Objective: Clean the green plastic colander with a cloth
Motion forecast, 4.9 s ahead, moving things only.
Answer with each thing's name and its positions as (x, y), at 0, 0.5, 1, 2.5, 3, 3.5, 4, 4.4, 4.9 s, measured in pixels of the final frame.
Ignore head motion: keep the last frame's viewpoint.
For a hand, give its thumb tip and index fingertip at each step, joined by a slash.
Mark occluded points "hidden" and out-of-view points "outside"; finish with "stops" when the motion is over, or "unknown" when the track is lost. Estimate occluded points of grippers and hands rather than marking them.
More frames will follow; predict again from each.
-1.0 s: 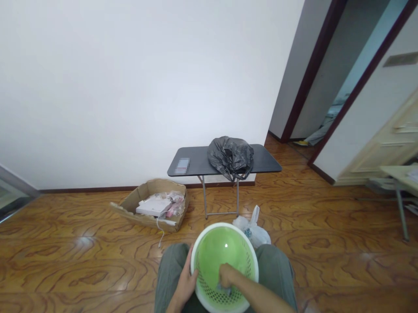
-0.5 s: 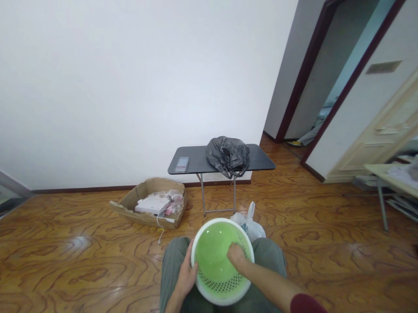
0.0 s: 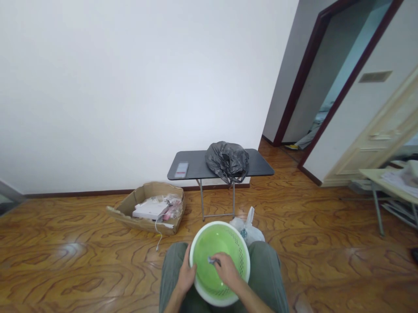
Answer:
small blue-grey cloth: (213, 261) (235, 229) hidden (241, 253) (243, 251) (216, 221) (212, 222) (239, 236) (222, 290)
right hand: (216, 263)/(210, 262) (236, 233)/(231, 227) unknown

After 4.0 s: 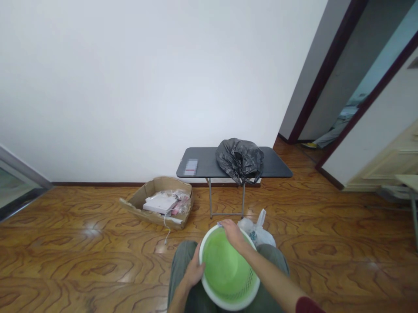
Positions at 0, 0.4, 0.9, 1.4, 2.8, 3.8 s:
small blue-grey cloth: (221, 225) (250, 242) (232, 300) (237, 304) (218, 228) (254, 242)
right hand: (226, 229)/(217, 225) (255, 250)/(245, 243) (236, 300)/(226, 298) (243, 304)/(232, 306) (223, 231)/(215, 228) (257, 249)/(251, 240)

